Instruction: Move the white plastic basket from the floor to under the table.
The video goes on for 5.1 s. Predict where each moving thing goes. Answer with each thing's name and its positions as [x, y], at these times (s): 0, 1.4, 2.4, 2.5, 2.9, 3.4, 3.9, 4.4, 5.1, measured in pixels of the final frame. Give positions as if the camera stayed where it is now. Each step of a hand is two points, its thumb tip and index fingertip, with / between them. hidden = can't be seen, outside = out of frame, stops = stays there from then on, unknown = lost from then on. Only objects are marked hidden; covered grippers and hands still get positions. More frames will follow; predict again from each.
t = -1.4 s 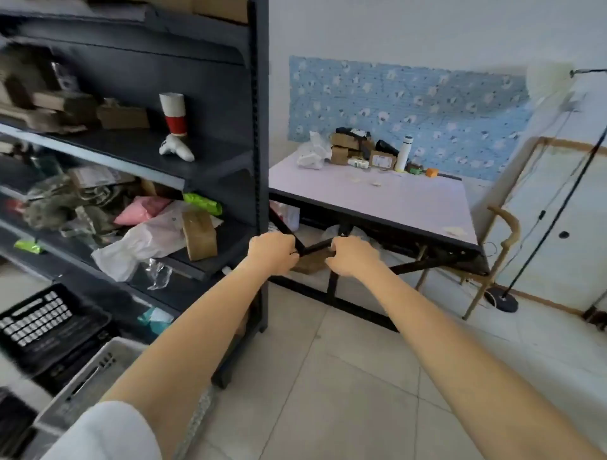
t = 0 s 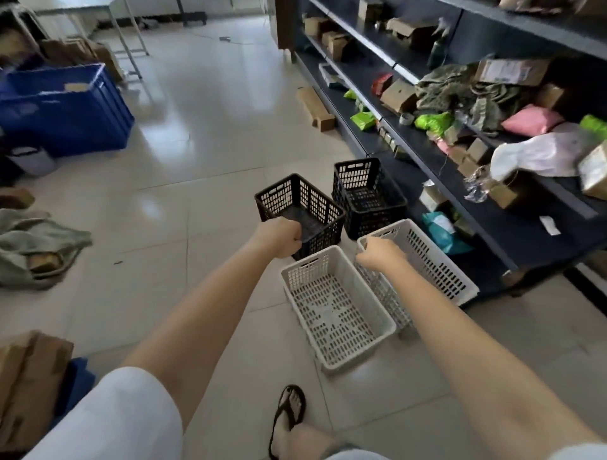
white plastic basket: [336, 308] [336, 308] [329, 318] [331, 321] [371, 334] [474, 385] [578, 423] outside [583, 419]
left hand: [295, 240]/[293, 239] [315, 252]/[321, 251] [309, 258]/[320, 255] [316, 253]/[327, 252] [358, 241]/[369, 241] [464, 264]/[480, 262] [599, 304]/outside outside outside
right hand: [360, 253]/[367, 249] [347, 307]/[354, 314] [357, 363]/[363, 358] [361, 368]/[368, 364] [422, 402]/[428, 398] outside outside outside outside

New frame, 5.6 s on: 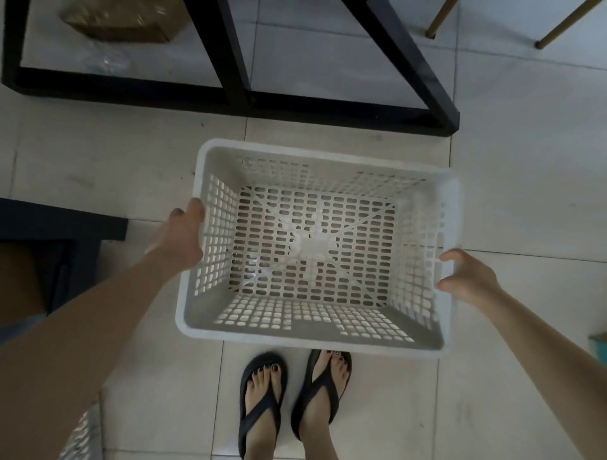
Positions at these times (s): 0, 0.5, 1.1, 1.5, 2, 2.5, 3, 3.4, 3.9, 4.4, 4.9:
white plastic basket: [316, 247] [320, 236] [340, 203] stops
white plastic basket with stains: [83, 438] [83, 438] [83, 438] [83, 438] [83, 438] [83, 438] [83, 438] [58, 432] [30, 457] outside outside
left hand: [184, 247]/[201, 218] [187, 237]/[192, 215] [19, 428]/[54, 377] outside outside outside outside outside outside outside unknown
right hand: [442, 287]/[441, 260] [430, 276]/[438, 250] [361, 374]/[343, 319] outside outside outside outside outside outside outside unknown

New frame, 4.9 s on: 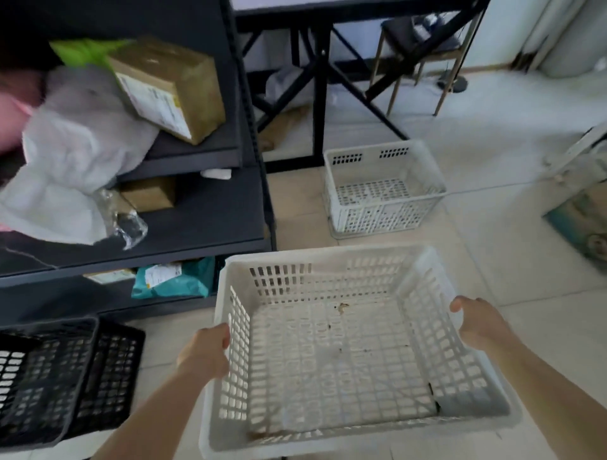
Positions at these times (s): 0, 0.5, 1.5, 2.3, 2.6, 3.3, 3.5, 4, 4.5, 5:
white plastic basket with stains: [343, 351] [421, 250] [397, 131] stops
left hand: [211, 360]/[225, 349] [305, 242]/[316, 229] [336, 123]/[340, 117] [340, 129]/[340, 124] [342, 129]/[344, 123] [342, 129]/[343, 125] [340, 128]/[342, 125] [342, 131]/[343, 126] stops
right hand: [477, 326]/[452, 308] [560, 206]/[529, 202] [482, 99]/[466, 100] [473, 109]/[458, 108] [474, 109]/[460, 107] [477, 108]/[462, 108] [476, 109]/[462, 109] [475, 109]/[460, 108] [473, 108]/[458, 107] [470, 106]/[456, 106]

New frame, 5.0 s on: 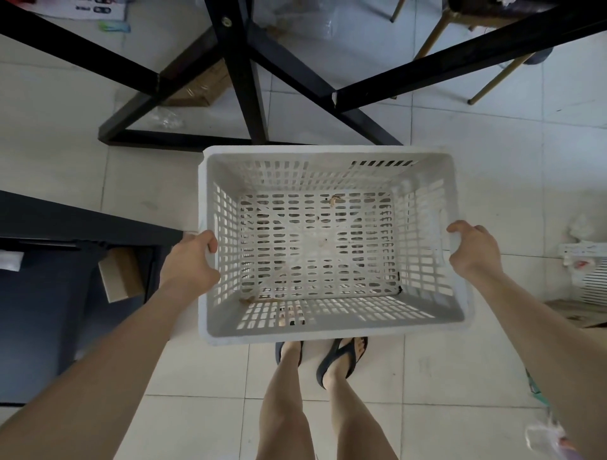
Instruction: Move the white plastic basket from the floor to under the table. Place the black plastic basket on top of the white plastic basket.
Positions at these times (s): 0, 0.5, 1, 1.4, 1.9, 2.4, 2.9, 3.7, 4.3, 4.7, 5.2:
white plastic basket with stains: [327, 244] [326, 241] [244, 337] stops
left hand: [205, 271]/[213, 253] [201, 275]/[211, 244] [142, 443]/[137, 397] outside unknown
right hand: [468, 256]/[452, 229] [465, 262]/[457, 231] [420, 326]/[421, 324] outside unknown

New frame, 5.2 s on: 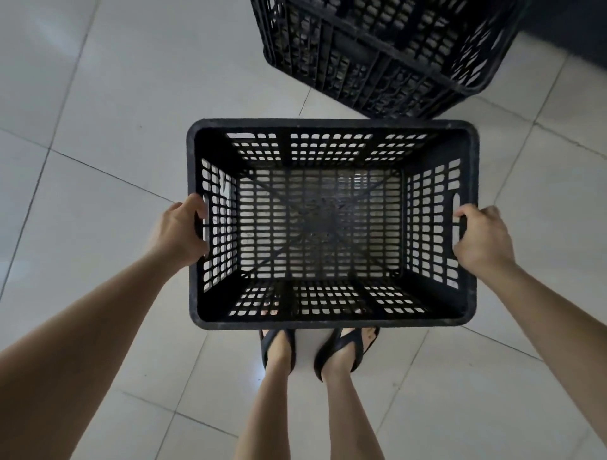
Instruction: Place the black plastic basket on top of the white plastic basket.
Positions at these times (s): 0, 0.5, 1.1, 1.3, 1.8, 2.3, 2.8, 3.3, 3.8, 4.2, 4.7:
black plastic basket: [327, 223] [395, 250] hidden hidden hidden hidden hidden hidden hidden hidden hidden
left hand: [193, 244]/[203, 218] [166, 244]/[185, 197] unknown
right hand: [464, 243]/[458, 212] outside unknown

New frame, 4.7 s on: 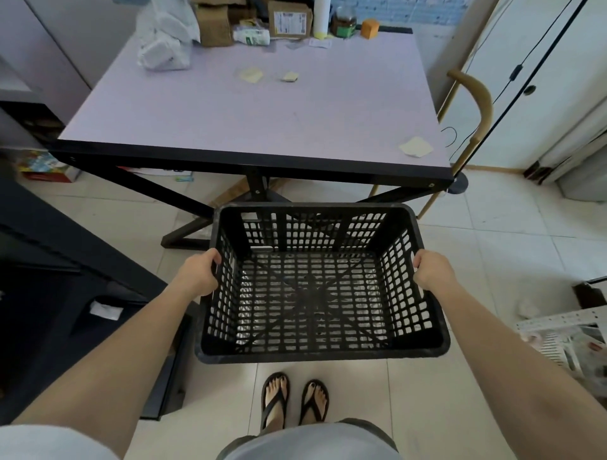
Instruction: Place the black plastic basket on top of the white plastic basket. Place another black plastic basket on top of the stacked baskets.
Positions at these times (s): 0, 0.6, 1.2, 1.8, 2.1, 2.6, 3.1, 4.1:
black plastic basket: [317, 286] [316, 286] [314, 283] [316, 287] [316, 286] [316, 294] [315, 324] hidden
left hand: [209, 282]/[218, 263] [212, 280]/[218, 263] [210, 278]/[218, 258] [208, 285]/[217, 263] [210, 290]/[218, 261] [210, 300]/[205, 267] [114, 400]/[109, 365] unknown
right hand: [425, 273]/[417, 267] [423, 277]/[418, 264] [422, 277]/[417, 266] [424, 277]/[417, 265] [419, 278]/[418, 264] [408, 285]/[411, 271] [339, 310]/[342, 299] outside

